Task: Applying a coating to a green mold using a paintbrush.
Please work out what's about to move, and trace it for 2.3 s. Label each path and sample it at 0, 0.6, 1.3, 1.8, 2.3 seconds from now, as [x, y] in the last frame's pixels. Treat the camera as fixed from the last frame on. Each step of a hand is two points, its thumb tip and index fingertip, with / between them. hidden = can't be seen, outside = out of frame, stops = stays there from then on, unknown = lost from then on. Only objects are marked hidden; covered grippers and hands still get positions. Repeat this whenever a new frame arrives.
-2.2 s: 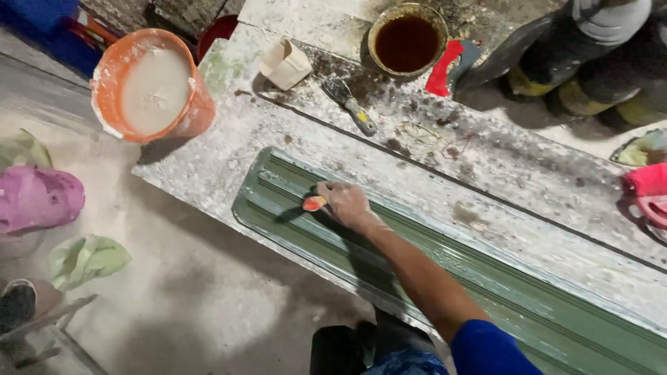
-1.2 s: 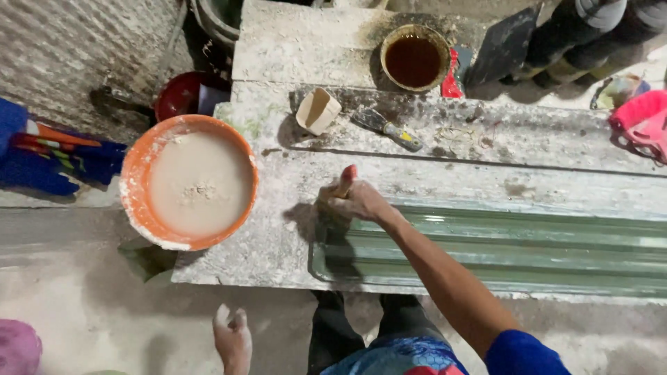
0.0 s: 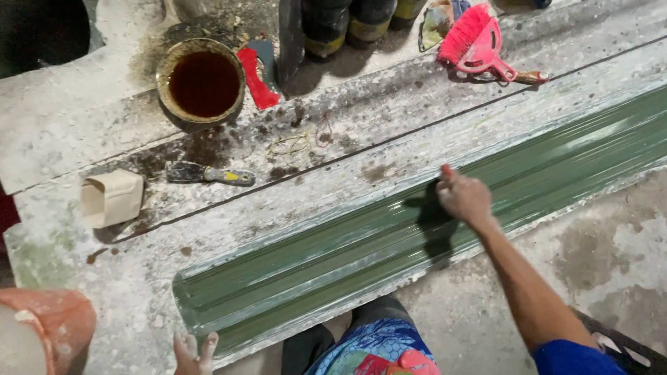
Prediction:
paintbrush with red-tipped wooden handle: [447, 182] [214, 280] [221, 301] [490, 208] [557, 206]
right hand: [442, 182]/[448, 178] [200, 290]/[196, 274] [232, 300]/[217, 294] [493, 210]/[481, 199] [554, 200]/[556, 198]

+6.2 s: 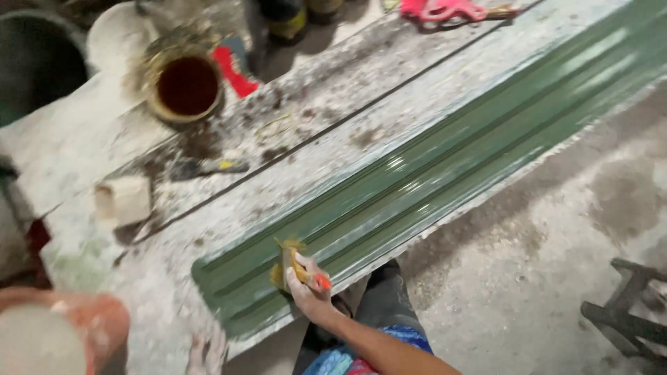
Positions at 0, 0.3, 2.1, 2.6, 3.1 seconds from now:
paintbrush with red-tipped wooden handle: [300, 271] [238, 287] [470, 195] [536, 141] [526, 133]
right hand: [291, 268]/[296, 253] [231, 307]/[232, 293] [473, 200]/[464, 188] [537, 149]/[537, 141] [526, 148]/[510, 147]

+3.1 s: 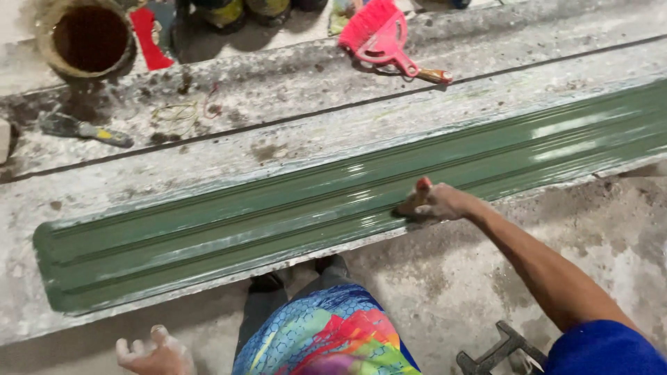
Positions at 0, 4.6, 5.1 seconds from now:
paintbrush with red-tipped wooden handle: [417, 200] [612, 135] [451, 166]
right hand: [412, 214]/[402, 208] [616, 130]/[618, 134] [448, 168]/[446, 164]

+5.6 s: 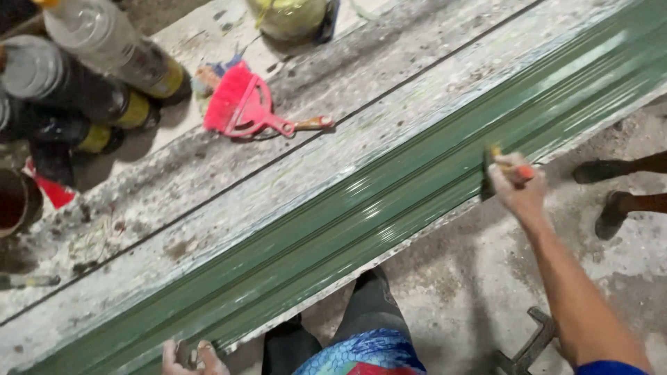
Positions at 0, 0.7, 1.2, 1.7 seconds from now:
paintbrush with red-tipped wooden handle: [508, 168] outside [161, 368] [351, 235]
left hand: [199, 344]/[170, 347] outside unknown
right hand: [497, 167]/[499, 160] outside [163, 368]/[165, 364] [339, 237]/[346, 230]

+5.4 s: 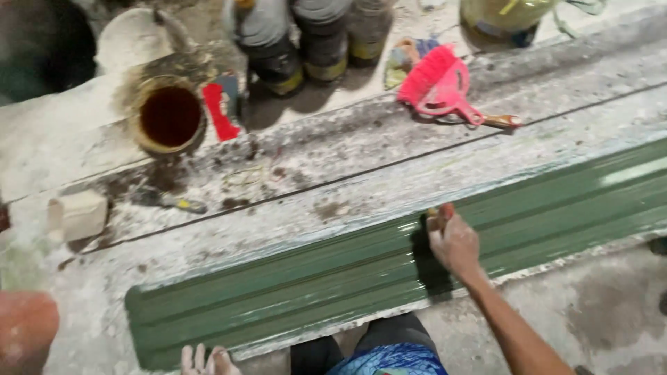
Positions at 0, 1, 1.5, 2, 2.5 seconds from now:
paintbrush with red-tipped wooden handle: [439, 219] [147, 287] [142, 328] [479, 248] outside
left hand: [199, 358]/[174, 357] outside outside outside outside
right hand: [434, 219]/[446, 216] [139, 298]/[151, 290] [150, 336]/[145, 321] [470, 243]/[486, 241] outside

